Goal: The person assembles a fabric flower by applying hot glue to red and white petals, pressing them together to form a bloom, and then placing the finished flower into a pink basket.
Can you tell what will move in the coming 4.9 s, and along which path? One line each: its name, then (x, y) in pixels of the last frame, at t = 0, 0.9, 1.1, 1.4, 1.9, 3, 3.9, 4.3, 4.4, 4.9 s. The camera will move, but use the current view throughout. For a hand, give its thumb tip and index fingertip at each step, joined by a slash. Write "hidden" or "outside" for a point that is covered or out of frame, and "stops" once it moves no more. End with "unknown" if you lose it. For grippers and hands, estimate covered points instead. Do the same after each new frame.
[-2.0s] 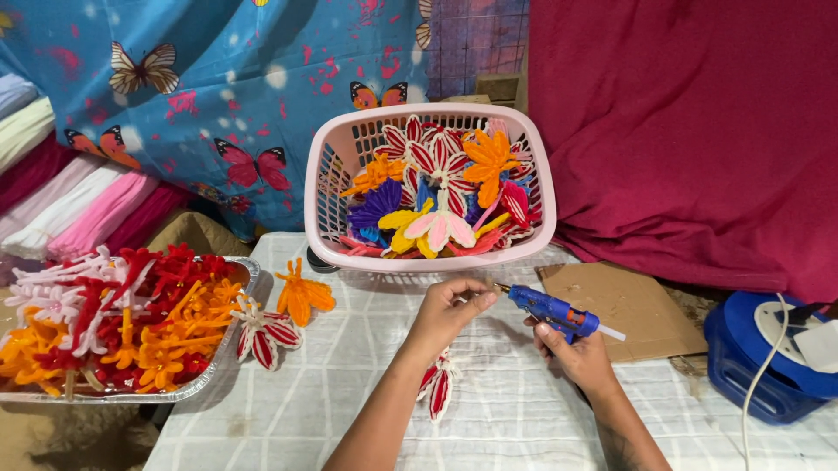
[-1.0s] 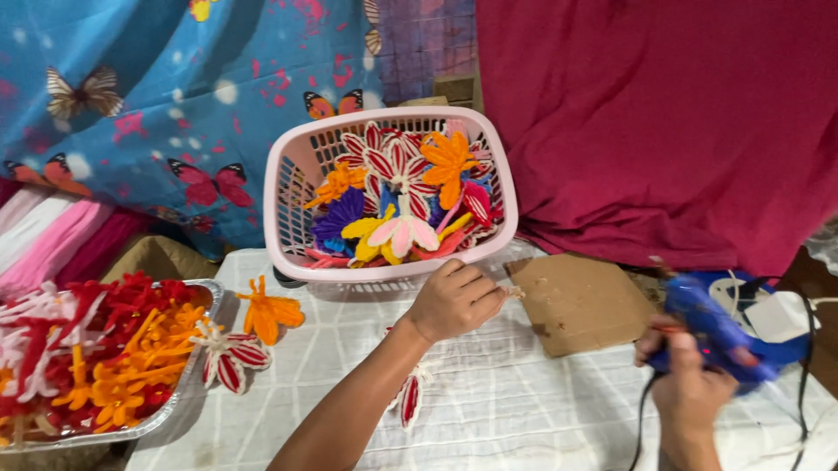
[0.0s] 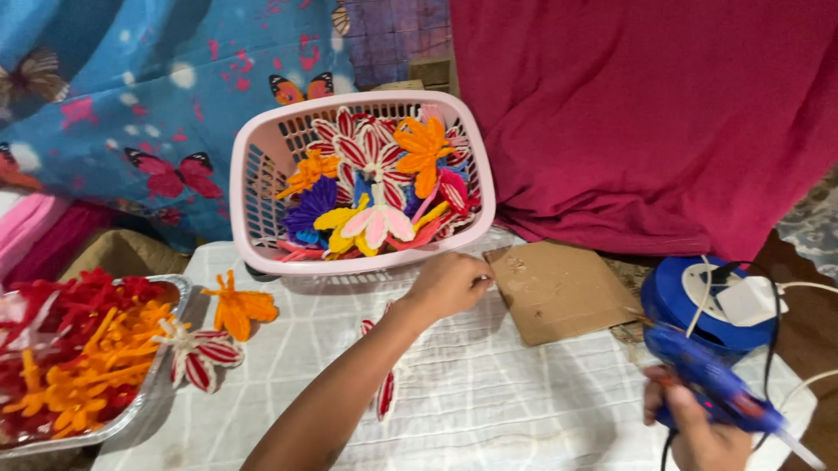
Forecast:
blue hot glue gun: (707, 379) (471, 265) (467, 278) (459, 284) (453, 292) stops
red and white fabric flower: (384, 373) (389, 349) (388, 310) (392, 307) (395, 311) (398, 310) (394, 310) stops
left hand: (484, 280)/(490, 282) (396, 342)/(390, 323) (383, 303)/(372, 292) (384, 306)/(380, 302) (387, 308)/(383, 299) (395, 312)/(379, 293) (391, 310)/(377, 295) stops
right hand: (675, 386)/(653, 370) (474, 276)/(463, 290) (470, 290)/(461, 298) (462, 295)/(457, 303) (456, 303)/(454, 313) (454, 302)/(455, 319) stops

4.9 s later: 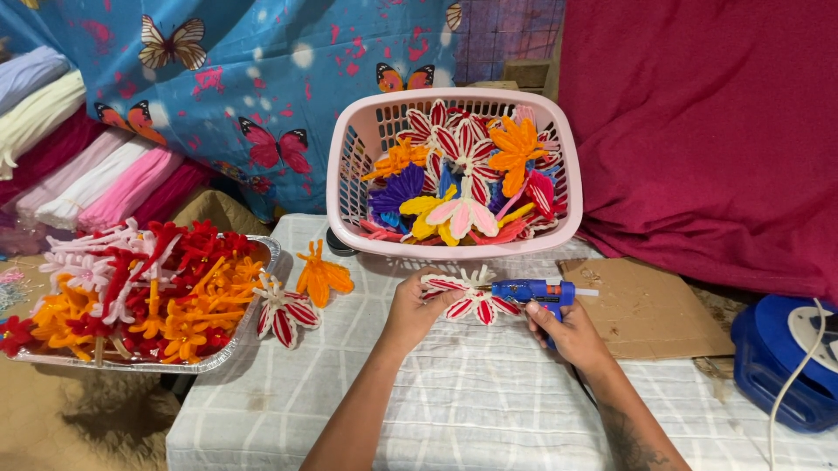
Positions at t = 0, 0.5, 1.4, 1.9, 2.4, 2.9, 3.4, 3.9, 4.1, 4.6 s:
blue hot glue gun: (533, 292) (531, 292) (531, 294) (527, 305) (581, 292) (633, 312) (626, 314) stops
red and white fabric flower: (471, 296) (470, 296) (467, 294) (462, 297) (458, 284) (463, 289) (471, 285) (475, 288) (474, 286) (474, 294)
left hand: (462, 297)/(449, 282) (462, 297)/(446, 279) (460, 295)/(447, 279) (464, 300)/(454, 285) (450, 287)/(439, 274) (450, 282)/(441, 272) (455, 282)/(447, 270) (461, 294)/(463, 285) (459, 293)/(465, 285) (463, 296)/(470, 287)
right hand: (528, 302)/(530, 320) (525, 302)/(531, 325) (523, 305)/(535, 331) (522, 318)/(530, 320) (559, 318)/(573, 312) (617, 324)/(659, 317) (495, 314)/(502, 272) (490, 291)/(497, 276) (487, 294)/(491, 280) (485, 300)/(483, 287)

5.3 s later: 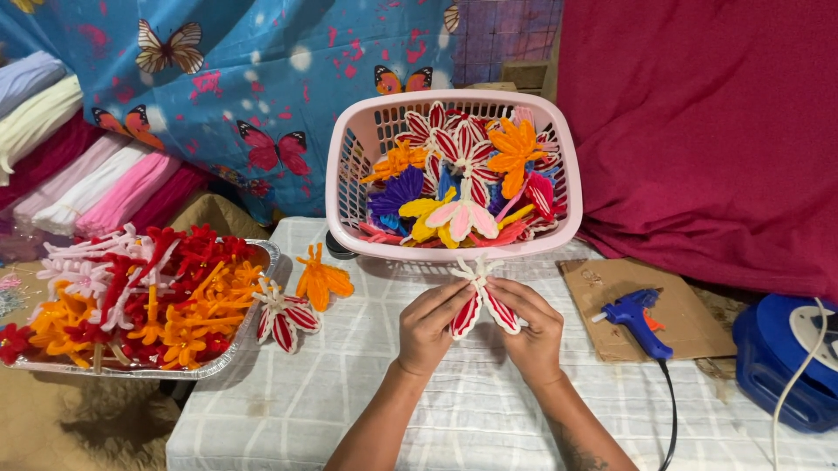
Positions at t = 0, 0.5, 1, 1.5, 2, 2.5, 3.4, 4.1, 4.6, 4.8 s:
left hand: (468, 298)/(477, 288) (467, 296)/(476, 285) (464, 293)/(474, 284) (466, 294)/(473, 284) (466, 295)/(472, 286) (466, 295)/(470, 287) (470, 295)/(473, 287) (472, 297)/(475, 290) (481, 286)/(485, 280) (479, 289)/(482, 283)

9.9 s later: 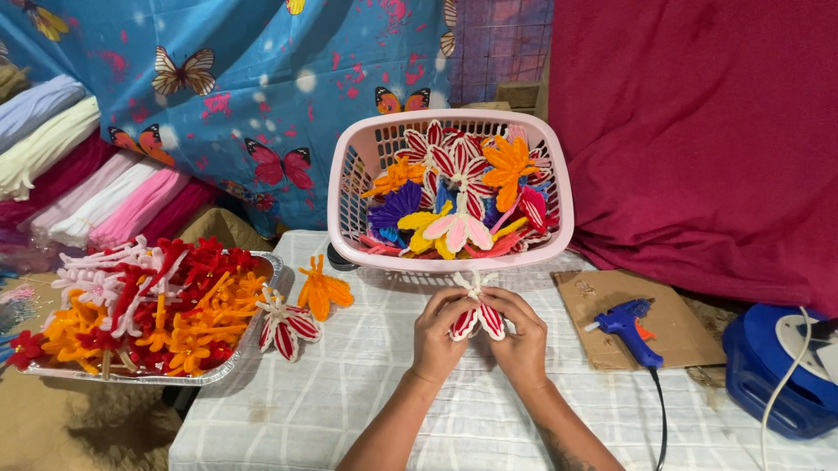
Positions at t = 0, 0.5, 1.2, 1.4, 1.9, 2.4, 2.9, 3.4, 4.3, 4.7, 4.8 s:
left hand: (471, 310)/(479, 305) (472, 306)/(472, 294) (475, 316)/(472, 292) (478, 322)/(474, 292) (482, 327)/(475, 293) (478, 322)/(476, 292) stops

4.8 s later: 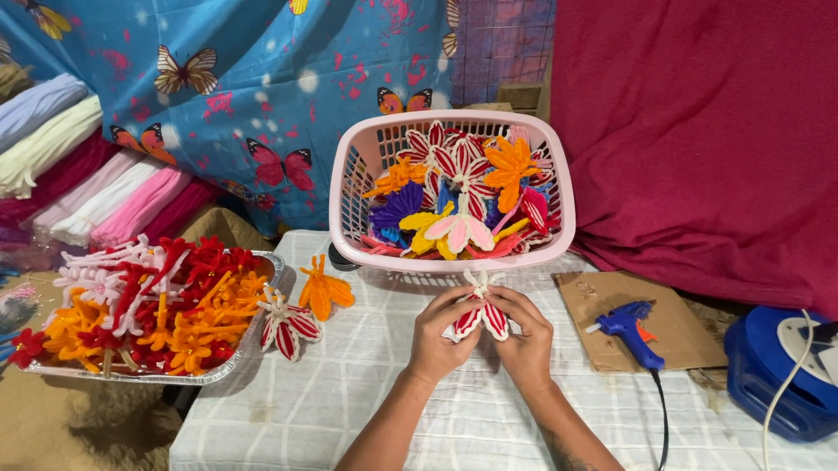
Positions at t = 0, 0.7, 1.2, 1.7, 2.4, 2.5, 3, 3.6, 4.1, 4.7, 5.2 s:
left hand: (478, 322)/(484, 303) (478, 329)/(485, 302) (477, 330)/(485, 303) (478, 331)/(487, 306) (478, 329)/(487, 305) (478, 329)/(486, 304) (478, 330)/(486, 304) (477, 326)/(479, 296) (475, 324)/(473, 285) (471, 317)/(471, 290) (472, 321)/(472, 293)

